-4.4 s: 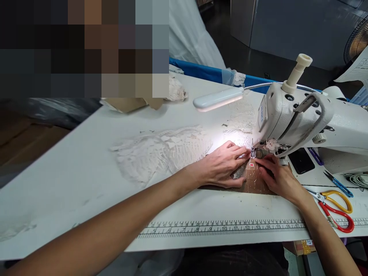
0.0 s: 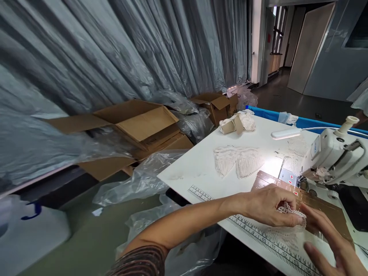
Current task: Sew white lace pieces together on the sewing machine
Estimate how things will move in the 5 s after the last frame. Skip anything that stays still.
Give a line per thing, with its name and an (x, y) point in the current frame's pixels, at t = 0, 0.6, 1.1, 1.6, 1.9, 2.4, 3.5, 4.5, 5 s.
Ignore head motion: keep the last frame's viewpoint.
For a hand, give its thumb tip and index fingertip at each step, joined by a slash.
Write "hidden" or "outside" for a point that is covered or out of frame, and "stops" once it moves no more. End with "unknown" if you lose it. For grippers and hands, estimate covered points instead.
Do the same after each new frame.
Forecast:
white lace piece: (286, 226) (285, 236) (300, 205) (287, 199) (285, 203) (284, 197) (281, 198) (280, 198) (283, 204)
left hand: (302, 226)/(289, 218) (293, 204)/(286, 210) (289, 193)/(288, 189) (295, 211)/(293, 179) (283, 191)/(288, 180) (284, 187)/(284, 176) (281, 188)/(279, 178) (281, 186)/(280, 177) (291, 197)/(290, 197)

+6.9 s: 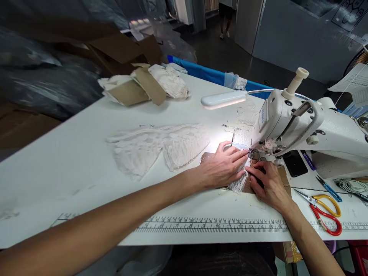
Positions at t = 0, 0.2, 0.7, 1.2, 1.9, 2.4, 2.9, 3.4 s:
white lace piece: (239, 172) (240, 171) (241, 167) (243, 160) (245, 158) (244, 161) (245, 158) (242, 158)
left hand: (245, 168)/(247, 161) (245, 169)/(245, 168) (245, 166)/(247, 160) (245, 154)/(246, 148) (242, 176)/(241, 175) (247, 169)/(244, 172) (247, 176)/(244, 177) (246, 176)/(244, 179)
right hand: (252, 176)/(246, 169) (252, 176)/(246, 169) (251, 173)/(246, 162) (255, 173)/(251, 159) unknown

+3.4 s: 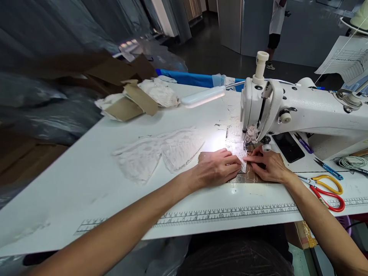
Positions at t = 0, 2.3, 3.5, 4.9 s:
white lace piece: (236, 152) (231, 145) (232, 113) (233, 124)
left hand: (240, 167)/(240, 171) (238, 167)/(239, 154) (243, 122)/(245, 116) (139, 138)/(142, 143)
right hand: (252, 162)/(244, 158) (257, 145)/(255, 152) (254, 158)/(251, 150) (250, 191)/(242, 183)

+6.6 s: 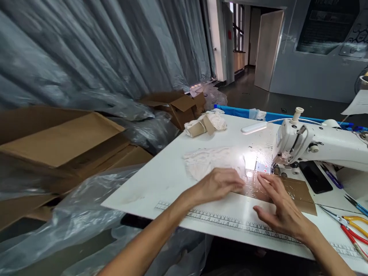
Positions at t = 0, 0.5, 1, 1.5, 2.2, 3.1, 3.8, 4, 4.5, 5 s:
white lace piece: (239, 176) (266, 211) (268, 182) (269, 187) (255, 183) (258, 186) (257, 186) (257, 185) (258, 185) (260, 189)
right hand: (258, 207)/(255, 179) (282, 227)/(278, 224) (284, 178)/(284, 179) (285, 183)/(292, 187) (274, 185)/(266, 178) (276, 187)/(269, 181) (276, 194)/(267, 189) stops

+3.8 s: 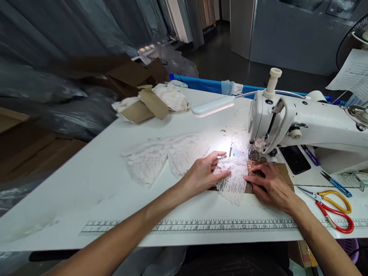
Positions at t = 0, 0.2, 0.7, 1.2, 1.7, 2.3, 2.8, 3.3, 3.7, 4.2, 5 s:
white lace piece: (232, 177) (232, 176) (233, 176) (236, 180) (237, 180) (238, 181) (239, 177) (241, 174) stops
left hand: (230, 170)/(227, 157) (230, 171)/(227, 157) (230, 167)/(226, 153) (240, 178)/(242, 172) (245, 183)/(245, 169) (244, 181)/(244, 168) (245, 179)/(245, 164) (246, 175)/(246, 163) (245, 174)/(245, 162) (245, 174)/(246, 162) (244, 171)/(246, 160)
right hand: (253, 183)/(243, 178) (254, 183)/(243, 178) (253, 184)/(243, 179) (253, 184)/(244, 180) (252, 185)/(243, 179) (252, 183)/(244, 179) (252, 182)/(245, 177) (256, 176)/(249, 171) (254, 180)/(247, 174) (257, 179)/(246, 172) (254, 181)/(245, 171)

